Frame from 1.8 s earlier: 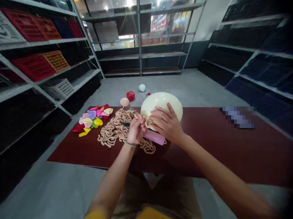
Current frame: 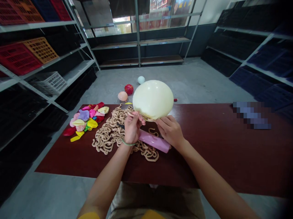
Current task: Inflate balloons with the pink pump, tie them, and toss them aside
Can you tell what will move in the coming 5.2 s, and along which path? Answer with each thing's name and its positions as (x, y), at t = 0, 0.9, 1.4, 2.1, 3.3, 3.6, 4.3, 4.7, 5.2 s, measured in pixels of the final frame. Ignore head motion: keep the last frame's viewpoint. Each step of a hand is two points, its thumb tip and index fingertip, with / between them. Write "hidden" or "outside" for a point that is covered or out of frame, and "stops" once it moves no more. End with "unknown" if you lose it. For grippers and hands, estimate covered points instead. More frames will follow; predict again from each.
pale cream balloon: (153, 99) (157, 82) (166, 84) stops
yellow balloon: (77, 136) (77, 136) (77, 136) (77, 136) (90, 135) (110, 125) (125, 105) (121, 109) (121, 110)
pink hand pump: (151, 141) (151, 141) (151, 141) (151, 141) (147, 142) (149, 140) (159, 119) (156, 124) (155, 125)
short tan cord: (149, 120) (152, 113) hidden hidden hidden hidden hidden hidden hidden
left hand: (139, 112)/(138, 115) (147, 109)/(144, 110) (149, 96)/(148, 96) (98, 121)/(98, 119) (88, 133)/(90, 132) (108, 126)/(109, 120) (123, 106)/(125, 100) (121, 109)/(124, 106) (126, 109)/(127, 107)
right hand: (159, 124)/(154, 123) (168, 115)/(173, 101) (174, 110)/(176, 102) (137, 126)/(133, 124) (135, 128)/(131, 129) (145, 137)/(144, 131) (162, 127)/(161, 113) (162, 130)/(158, 117) (161, 131)/(157, 118)

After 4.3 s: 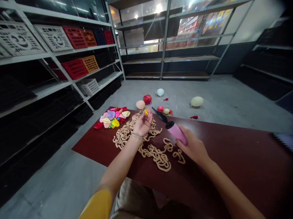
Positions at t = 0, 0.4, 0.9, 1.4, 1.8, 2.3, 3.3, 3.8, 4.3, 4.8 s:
yellow balloon: (146, 113) (142, 115) (142, 116) (145, 118) (141, 120) (115, 114) (114, 118) (127, 113) (127, 117) (114, 116)
pink hand pump: (175, 131) (172, 135) (171, 136) (169, 137) (168, 136) (164, 137) (163, 136) (163, 137) (163, 138) (172, 135)
left hand: (144, 112)/(147, 108) (142, 115)/(145, 113) (146, 116)/(147, 114) (150, 117)/(150, 115) (144, 116)/(149, 119) (124, 113)/(129, 117) (122, 112)/(127, 116) (137, 114)/(141, 119) (141, 117)/(144, 122) (131, 113)/(135, 118)
right hand: (178, 139)/(178, 126) (177, 143)/(175, 129) (176, 143)/(174, 130) (174, 144)/(172, 131) (172, 144)/(171, 130) (171, 145)/(170, 133) (170, 143)/(170, 132) (170, 144)/(170, 133) (169, 145)/(169, 134) (182, 141)/(180, 131)

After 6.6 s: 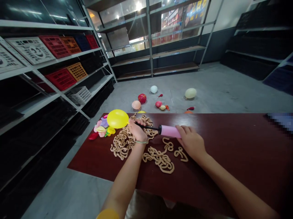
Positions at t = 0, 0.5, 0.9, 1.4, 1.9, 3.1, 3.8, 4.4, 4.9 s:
yellow balloon: (118, 119) (111, 119) (120, 118) (109, 123) (122, 121) (99, 121) (103, 125) (112, 121) (111, 120)
pink hand pump: (168, 131) (175, 127) (165, 131) (176, 126) (165, 130) (177, 127) (176, 127) (168, 130) (169, 133)
left hand: (131, 118)/(134, 122) (129, 117)/(131, 121) (136, 119)/(141, 124) (125, 118)/(128, 121) (139, 118)/(142, 123) (125, 118)/(130, 122) (125, 118)/(129, 121) (132, 118)/(136, 122) (136, 119)/(143, 124)
right hand: (179, 135)/(177, 127) (187, 130)/(183, 122) (176, 136)/(173, 127) (189, 129)/(185, 121) (176, 135)/(173, 126) (189, 130)/(186, 122) (187, 130)/(185, 121) (181, 135)/(177, 126) (180, 137)/(177, 127)

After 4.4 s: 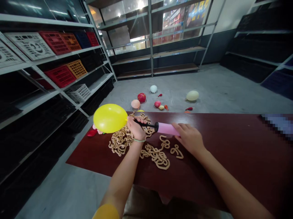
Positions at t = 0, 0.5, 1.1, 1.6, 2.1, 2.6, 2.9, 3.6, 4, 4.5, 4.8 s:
yellow balloon: (110, 118) (110, 117) (101, 119) (116, 110) (104, 121) (99, 115) (107, 121) (89, 118) (82, 99) (119, 99) (127, 97)
pink hand pump: (165, 128) (166, 131) (174, 126) (166, 129) (166, 130) (171, 127) (168, 129) (161, 128) (156, 124) (150, 131) (151, 132)
left hand: (130, 115)/(134, 120) (134, 116)/(141, 122) (125, 116)/(128, 119) (136, 114)/(141, 119) (126, 116)/(131, 121) (127, 113)/(132, 118) (130, 116)/(133, 120) (122, 114)/(127, 116) (114, 114)/(118, 119) (125, 123)/(127, 134) (131, 124)/(132, 133)
right hand: (177, 134)/(174, 124) (176, 136)/(173, 126) (186, 130)/(184, 122) (177, 135)/(174, 126) (177, 135)/(176, 127) (184, 130)/(182, 123) (179, 133)/(178, 126) (172, 133)/(167, 125) (168, 129)/(160, 120) (165, 133)/(155, 125) (165, 135)/(158, 125)

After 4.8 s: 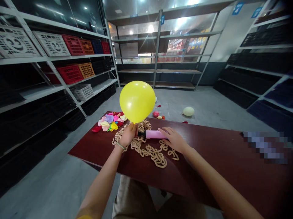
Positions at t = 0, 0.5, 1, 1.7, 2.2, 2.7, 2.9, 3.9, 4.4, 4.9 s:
yellow balloon: (137, 101) (163, 99) (184, 107) (191, 108) (167, 110) (173, 116) (181, 118) (185, 130) stops
pink hand pump: (152, 134) (159, 136) stops
short tan cord: (173, 155) (173, 155) (173, 155) (173, 155) (173, 155) (176, 152) (190, 143) (167, 112) (163, 119) (159, 124)
left hand: (137, 123)/(137, 132) (156, 123)/(151, 128) (161, 123)/(156, 131) (167, 128)/(164, 129) (154, 124)/(153, 125) (160, 127)/(158, 128) (161, 127)/(159, 128) (163, 127)/(162, 129) (160, 128)/(160, 128) (160, 126)/(160, 127)
right hand: (164, 139)/(159, 129) (162, 120)/(147, 114) (169, 122)/(162, 118) (174, 124)/(164, 120) (179, 150)/(174, 148) (183, 151)/(180, 151) (189, 144)/(186, 145) (168, 105)/(167, 107) unknown

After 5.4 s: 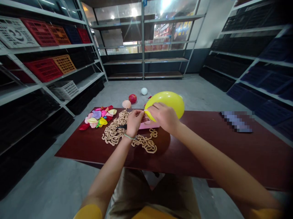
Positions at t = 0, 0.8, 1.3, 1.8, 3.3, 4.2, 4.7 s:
yellow balloon: (166, 106) (147, 95) (156, 97) (160, 108) (173, 119) (173, 117) (171, 116)
short tan cord: (145, 114) (151, 116) (155, 109) (157, 111) (157, 115) (154, 117) (155, 119)
left hand: (144, 111)/(144, 113) (146, 112)/(145, 113) (150, 112)/(149, 112) (155, 115)/(157, 114) (157, 115)/(158, 124) (157, 117)/(154, 119) (154, 119)/(153, 119)
right hand: (150, 111)/(150, 115) (155, 110)/(154, 112) (161, 107)/(160, 107) (163, 105)/(160, 106) (158, 107)/(156, 109) (159, 117)/(159, 119) (158, 115)/(156, 116)

